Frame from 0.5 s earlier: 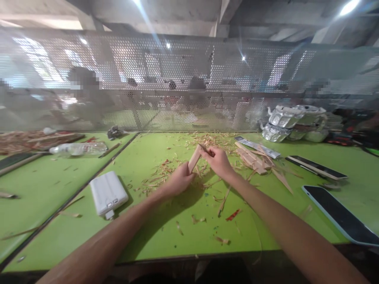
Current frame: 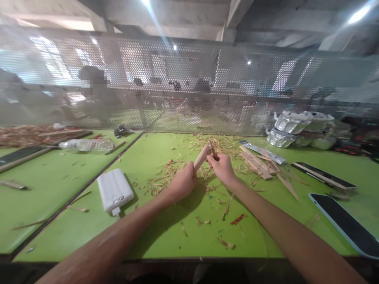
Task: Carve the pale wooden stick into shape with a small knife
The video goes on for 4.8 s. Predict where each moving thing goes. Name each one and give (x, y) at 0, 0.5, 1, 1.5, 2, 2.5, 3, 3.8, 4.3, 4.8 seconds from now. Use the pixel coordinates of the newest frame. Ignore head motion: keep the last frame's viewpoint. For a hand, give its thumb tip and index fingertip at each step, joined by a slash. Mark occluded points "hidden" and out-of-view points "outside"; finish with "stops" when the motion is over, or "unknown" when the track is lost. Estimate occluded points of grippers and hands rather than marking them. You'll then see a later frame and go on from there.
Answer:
small carving knife: (213, 151) (219, 149) (206, 153) stops
left hand: (191, 175)/(193, 175) (201, 170)/(197, 170) (200, 170)/(196, 170) (199, 171)/(195, 171) (198, 171)/(192, 172) (199, 173)/(194, 172) (200, 173)/(196, 172) (200, 170)/(198, 167) (201, 171)/(199, 168) (202, 173)/(199, 169)
right hand: (207, 155)/(210, 163) (210, 151)/(218, 162) (204, 155)/(206, 161) (205, 156)/(206, 161) (203, 158)/(204, 164) (200, 159)/(202, 166) (200, 159)/(202, 165) (201, 160)/(204, 165) (199, 161)/(203, 167) (203, 158)/(206, 166)

